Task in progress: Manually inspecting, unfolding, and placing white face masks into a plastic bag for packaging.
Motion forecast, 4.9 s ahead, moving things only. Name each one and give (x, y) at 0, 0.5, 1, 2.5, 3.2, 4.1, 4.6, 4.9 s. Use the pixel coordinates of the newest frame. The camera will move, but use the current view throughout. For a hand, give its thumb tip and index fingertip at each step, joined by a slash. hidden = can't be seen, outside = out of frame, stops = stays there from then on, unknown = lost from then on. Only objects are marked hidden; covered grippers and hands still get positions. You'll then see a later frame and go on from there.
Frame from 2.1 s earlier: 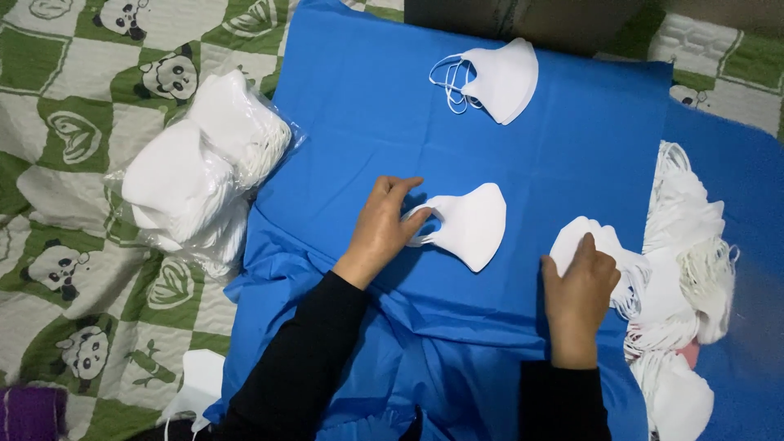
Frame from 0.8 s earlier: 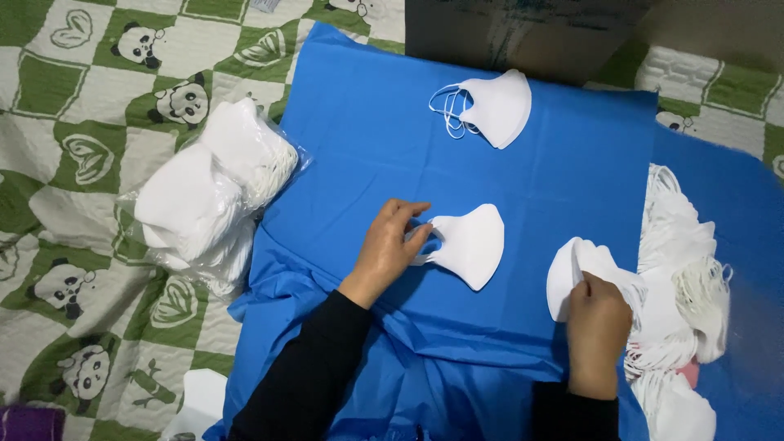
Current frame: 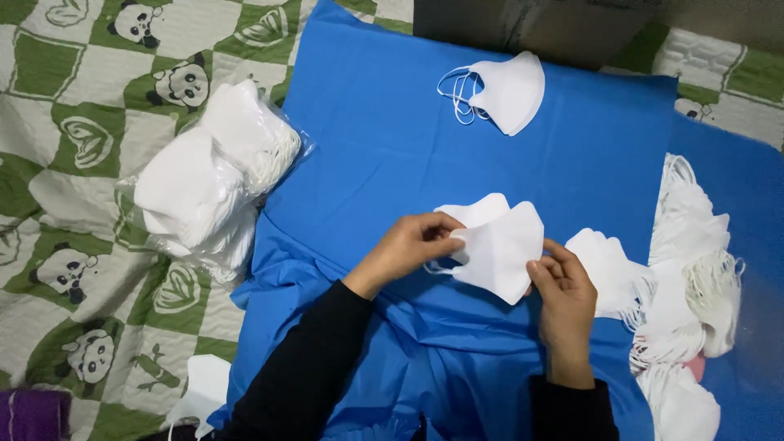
white folded face mask: (502, 251) (480, 240) (474, 237) (479, 236) (479, 236) hidden hidden hidden
white folded face mask: (600, 267) (600, 267) (600, 267) (596, 256) (565, 256) (483, 241) (473, 239) (473, 239)
left hand: (460, 249)/(463, 230) (430, 223)/(435, 210) (422, 230)/(430, 207) (432, 211)/(437, 193) (465, 239)/(460, 192) (434, 223)/(444, 204) (424, 228)/(437, 210) (419, 230)/(433, 205)
right hand: (534, 262)/(544, 241) (509, 251)/(516, 229) (501, 248)/(499, 229) (586, 278)/(590, 265) (596, 276)/(600, 265) (516, 254)/(532, 228) (503, 249)/(508, 228) (501, 250)/(505, 228)

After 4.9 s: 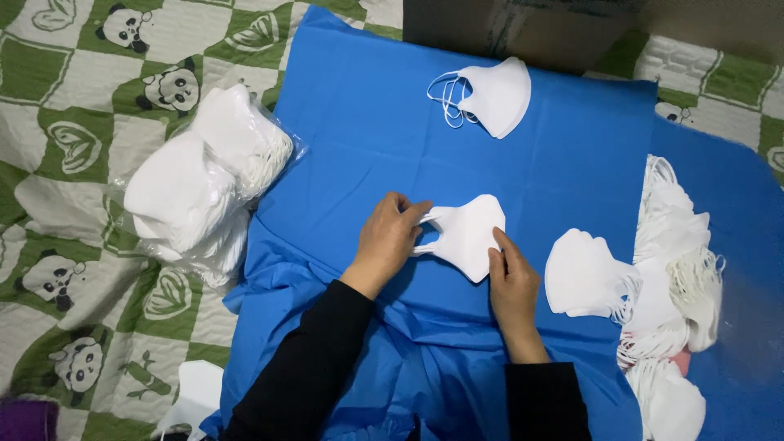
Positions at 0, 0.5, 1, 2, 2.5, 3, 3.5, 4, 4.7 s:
white folded face mask: (582, 273) (582, 273) (582, 273) (582, 273) (582, 262) (644, 282) (507, 273) (480, 242) (470, 237)
left hand: (414, 232)/(427, 207) (413, 230)/(427, 209) (414, 230)/(427, 207) (427, 221)/(427, 193) (427, 221)/(427, 193) (431, 216)/(433, 189) (462, 264)/(474, 230) (433, 225)/(436, 207) (422, 226)/(428, 211)
right hand: (494, 250)/(497, 229) (492, 251)/(494, 231) (491, 251)/(493, 231) (554, 278)/(578, 241) (557, 285)/(558, 246) (652, 307)/(673, 267) (551, 279)/(579, 243) (506, 257)/(516, 227) (495, 247)/(495, 225)

